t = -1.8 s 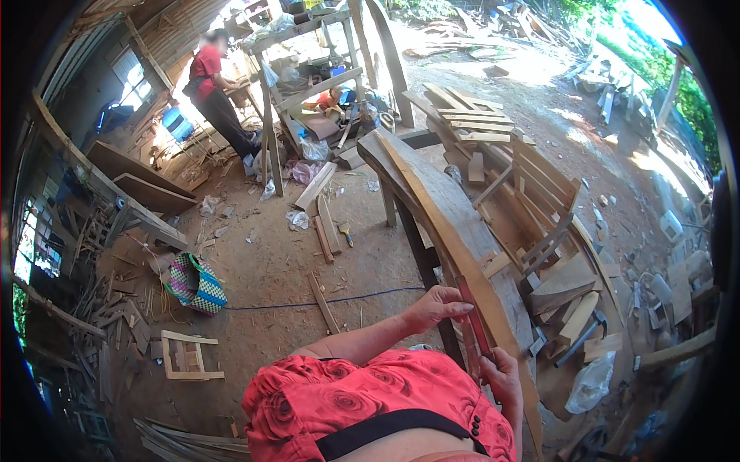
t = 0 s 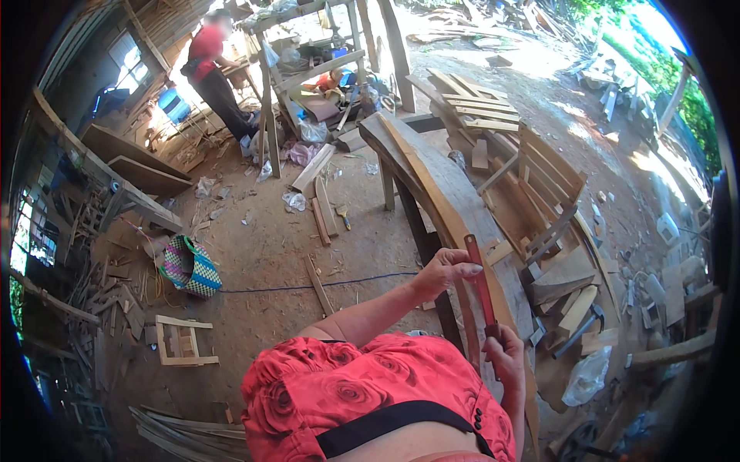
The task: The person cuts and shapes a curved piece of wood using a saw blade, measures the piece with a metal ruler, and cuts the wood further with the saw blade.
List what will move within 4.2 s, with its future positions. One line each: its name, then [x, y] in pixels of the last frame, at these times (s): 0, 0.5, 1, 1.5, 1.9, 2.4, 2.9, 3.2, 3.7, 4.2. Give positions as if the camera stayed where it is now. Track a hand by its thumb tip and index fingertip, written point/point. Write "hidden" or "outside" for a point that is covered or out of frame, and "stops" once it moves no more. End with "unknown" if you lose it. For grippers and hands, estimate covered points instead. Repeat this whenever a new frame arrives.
long flat metal saw blade: [481, 286] [479, 276] [463, 253] [441, 193] [410, 178] [390, 176] [398, 179] [453, 242] [487, 312] [497, 336]
small brown blade grip piece: [494, 333] [493, 321] [490, 297] [505, 284] [525, 306] [545, 328] [561, 346] [533, 329] [522, 378] [523, 401]
left hand: [475, 270]/[482, 267] [473, 255]/[476, 259] [454, 235]/[453, 240] [398, 170]/[398, 174] [362, 164]/[362, 170] [342, 163]/[345, 171] [345, 166]/[347, 171] [411, 202]/[411, 209] [461, 270]/[459, 270] [470, 291]/[468, 285]
right hand: [488, 339]/[488, 330] [486, 328]/[494, 318] [484, 297]/[491, 290] [503, 298]/[506, 292] [543, 331]/[555, 325] [544, 336]/[557, 329] [552, 336]/[563, 334] [523, 313]/[528, 310] [516, 358]/[523, 363] [519, 384]/[524, 391]

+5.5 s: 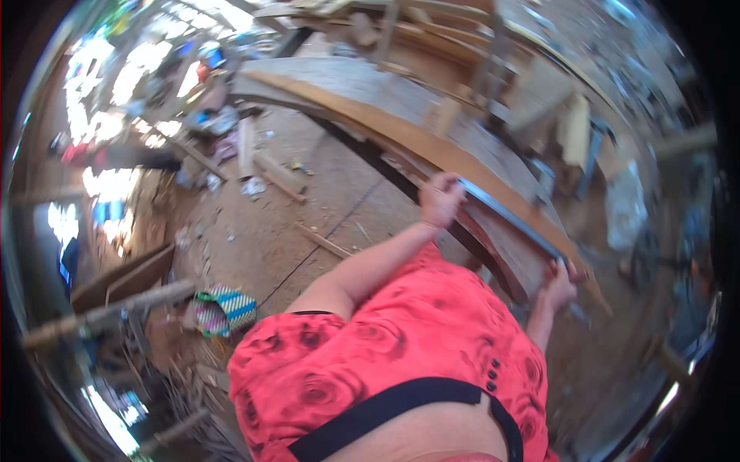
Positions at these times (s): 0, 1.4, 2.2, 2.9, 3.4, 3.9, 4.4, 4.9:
long flat metal saw blade: [511, 217] [514, 217] [522, 215] [481, 204] [484, 203] [446, 173] [399, 152] [425, 167]
small brown blade grip piece: [570, 269] [577, 269] [579, 262] [562, 248] [563, 253] [534, 231] [527, 237] [479, 189]
left hand: [460, 187]/[460, 178] [464, 184]/[463, 179] [211, 118]/[181, 135] [419, 179]/[428, 180] [415, 194]/[425, 188] [387, 162]/[398, 161] [388, 146]/[399, 147] [424, 165]/[435, 168]
right hand: [560, 262]/[566, 259] [565, 258]/[570, 257] [579, 245]/[574, 242] [561, 229]/[556, 227] [559, 234]/[556, 233] [525, 217]/[531, 209] [531, 211]/[532, 212] [471, 198]/[479, 189]

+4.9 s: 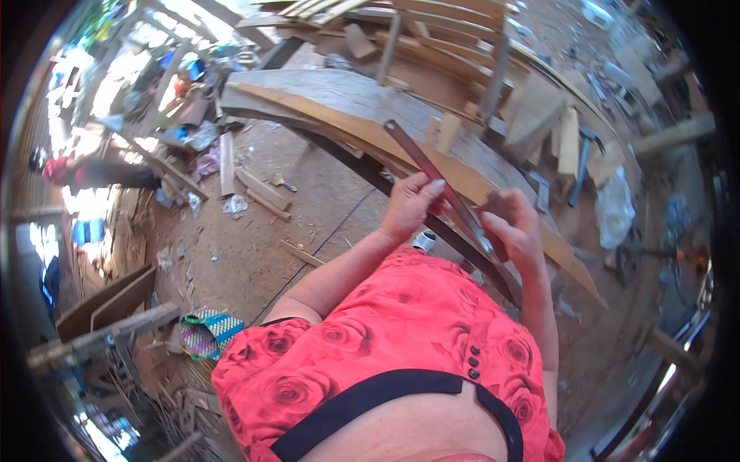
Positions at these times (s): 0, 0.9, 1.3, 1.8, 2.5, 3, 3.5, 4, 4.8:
long flat metal saw blade: [441, 184] [437, 184] [444, 185] [464, 193] [575, 259] [566, 257] stops
small brown blade grip piece: [495, 206] [463, 222] [459, 219] [467, 237] hidden hidden hidden hidden hidden
left hand: [440, 182]/[449, 184] [442, 196]/[452, 195] [450, 201]/[458, 201] [463, 202]/[469, 208] unknown
right hand: [488, 214]/[494, 205] [463, 211]/[455, 198] [458, 223]/[451, 221] [466, 225]/[456, 226] [570, 261]/[564, 262] [566, 251]/[560, 252] stops

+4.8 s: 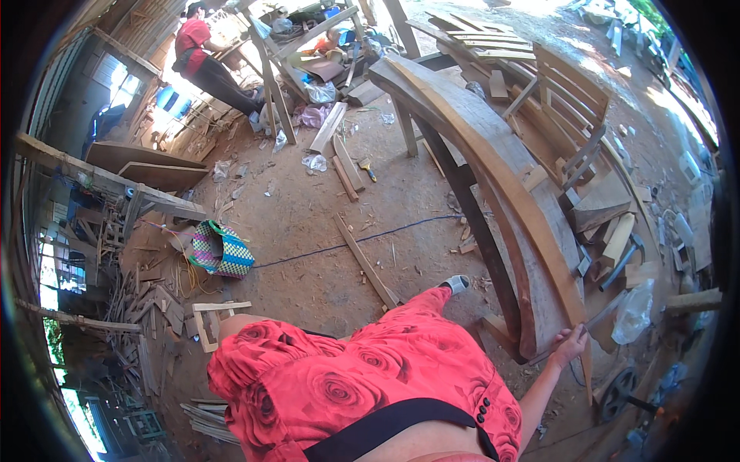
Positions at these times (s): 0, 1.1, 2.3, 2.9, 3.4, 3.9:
long flat metal saw blade: [584, 329] [584, 329] [585, 329] [585, 327] [583, 328] [592, 347]
left hand: [378, 302]/[387, 312] [466, 265]/[474, 257] [485, 348]/[509, 339] outside outside [596, 291]/[610, 266]
right hand: [583, 324]/[578, 325] [581, 324]/[577, 325] [581, 325]/[577, 325] [581, 324]/[577, 325] [580, 325]/[574, 327] [586, 346]/[580, 346]

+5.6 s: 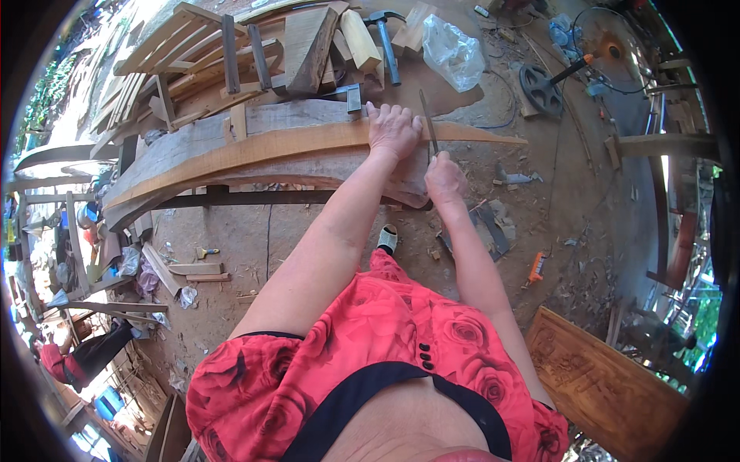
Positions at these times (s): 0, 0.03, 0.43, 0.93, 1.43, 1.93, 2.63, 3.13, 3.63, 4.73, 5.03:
long flat metal saw blade: [432, 136] [433, 137] [432, 146] [433, 147] [444, 168] [447, 157] [445, 166] [447, 164] [446, 163] [444, 166] [443, 169]
right hand: [433, 159]/[439, 164] [432, 159]/[438, 164] [432, 171]/[437, 174] [435, 170]/[440, 174] [438, 186]/[445, 191] [444, 175]/[451, 179] [445, 189]/[452, 196] stops

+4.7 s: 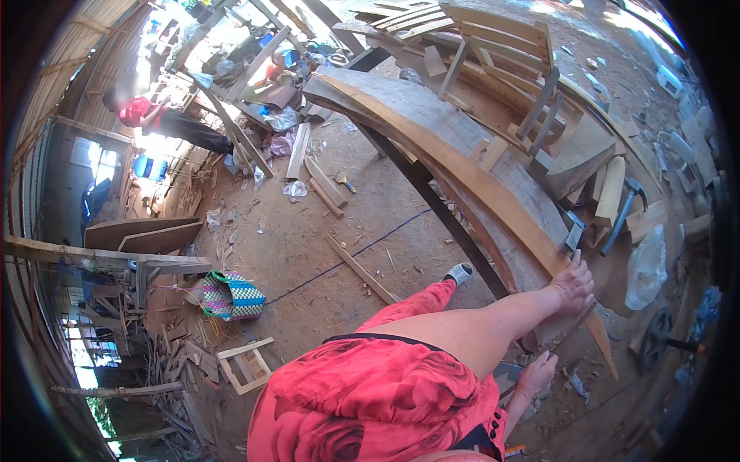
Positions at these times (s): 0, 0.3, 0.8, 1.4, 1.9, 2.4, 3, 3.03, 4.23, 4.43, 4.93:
long flat metal saw blade: [565, 336] [563, 336] [568, 337] [565, 343] [562, 341] [565, 337] [549, 344] [551, 341] [573, 323] [573, 321] [572, 330]
right hand: [548, 350]/[544, 356] [548, 350]/[544, 356] [548, 350]/[545, 356] [548, 357]/[544, 364] [544, 358]/[541, 364] [547, 352]/[546, 357] [533, 364]/[530, 369] [532, 363]/[529, 368] [558, 335]/[556, 341] [559, 333]/[557, 338] [558, 340]/[556, 345]

